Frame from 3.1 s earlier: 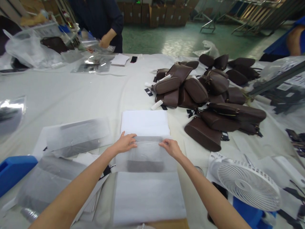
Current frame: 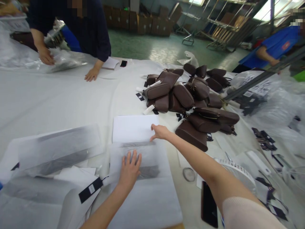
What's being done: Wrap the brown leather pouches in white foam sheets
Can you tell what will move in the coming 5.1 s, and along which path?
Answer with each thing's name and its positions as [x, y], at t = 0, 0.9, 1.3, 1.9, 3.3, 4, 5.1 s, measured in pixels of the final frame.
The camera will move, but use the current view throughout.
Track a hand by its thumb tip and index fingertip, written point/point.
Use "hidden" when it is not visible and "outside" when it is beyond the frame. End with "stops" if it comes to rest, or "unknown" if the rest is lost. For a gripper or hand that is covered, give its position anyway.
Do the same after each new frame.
brown leather pouch: [140, 162] [140, 162] [141, 162] [140, 163] [141, 164] [134, 161] [130, 159]
white foam sheet: [138, 160] [139, 160] [140, 161] [140, 162] [140, 163] [132, 159] [129, 156]
left hand: [139, 171]/[141, 155] [139, 168]/[142, 154] [140, 169]/[143, 155] [141, 168]/[142, 156] [146, 163]/[149, 148] [141, 159]/[143, 148] [137, 156]/[137, 143]
right hand: [151, 137]/[153, 131] [153, 148]/[152, 150] [151, 147]/[151, 147] [152, 142]/[150, 135] [157, 148]/[150, 145] [172, 150]/[174, 145] outside

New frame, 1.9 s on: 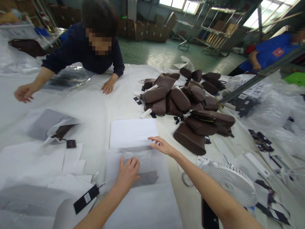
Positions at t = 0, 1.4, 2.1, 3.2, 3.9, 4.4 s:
brown leather pouch: [138, 168] [139, 169] [131, 165] [128, 163] [136, 166] [139, 168]
white foam sheet: [137, 167] [138, 167] [130, 163] [127, 161] [135, 164] [138, 166]
strip of clear tape: hidden hidden hidden outside [151, 156] [148, 151]
left hand: [139, 173]/[140, 161] [144, 167]/[147, 152] [139, 164]/[141, 152] [135, 160]/[135, 147] [143, 164]/[146, 150] [144, 166]/[148, 147]
right hand: [150, 145]/[148, 139] [155, 151]/[148, 148] [170, 154]/[171, 148] outside [155, 154]/[153, 158] [150, 148]/[150, 153]

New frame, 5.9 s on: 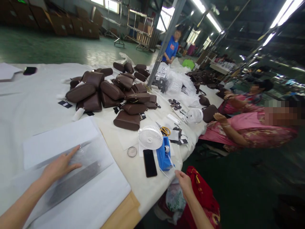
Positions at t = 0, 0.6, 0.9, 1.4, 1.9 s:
brown leather pouch: [71, 173] [79, 167] [85, 165] [95, 161] [103, 162]
white foam sheet: [70, 172] [78, 166] [85, 164] [94, 161] [102, 162]
strip of clear tape: [172, 165] [141, 160] [121, 157] [77, 150] [64, 159]
left hand: [80, 158]/[78, 146] [80, 154]/[80, 141] [83, 156]/[81, 149] [80, 179]/[76, 161] [85, 179]/[80, 161]

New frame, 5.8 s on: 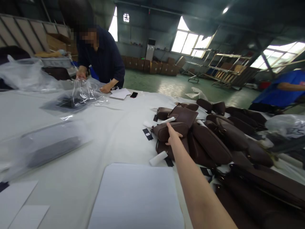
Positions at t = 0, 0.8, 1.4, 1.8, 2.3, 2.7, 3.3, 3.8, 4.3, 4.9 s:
white foam sheet: [136, 200] [136, 200] [136, 200] [136, 200] [136, 200] [136, 200] [136, 200] [136, 200] [133, 206] [132, 191]

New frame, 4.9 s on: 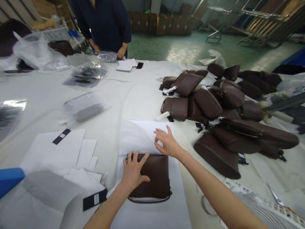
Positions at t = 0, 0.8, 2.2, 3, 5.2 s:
brown leather pouch: [149, 176] [146, 172] [146, 174] [148, 177] [144, 169]
white foam sheet: [145, 143] [148, 173] [145, 182] [147, 177] [145, 174]
left hand: [148, 178]/[148, 153] [148, 200]/[151, 172] [143, 183]/[142, 174] [136, 161]/[133, 162] [141, 175]/[148, 163]
right hand: [157, 142]/[156, 142] [159, 176]/[153, 173] [163, 163]/[162, 162] [162, 160]/[165, 160] unknown

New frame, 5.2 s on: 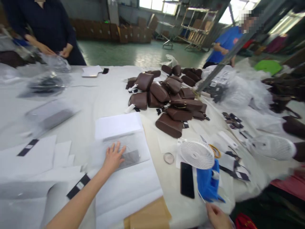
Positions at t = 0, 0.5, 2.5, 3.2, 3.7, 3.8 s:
brown leather pouch: [122, 153] [125, 152] [115, 153] [115, 152] [123, 151] [125, 151]
white foam sheet: [119, 151] [124, 152] [113, 151] [113, 150] [122, 150] [123, 151]
strip of clear tape: hidden hidden [211, 187] [192, 174] [179, 164] [157, 146]

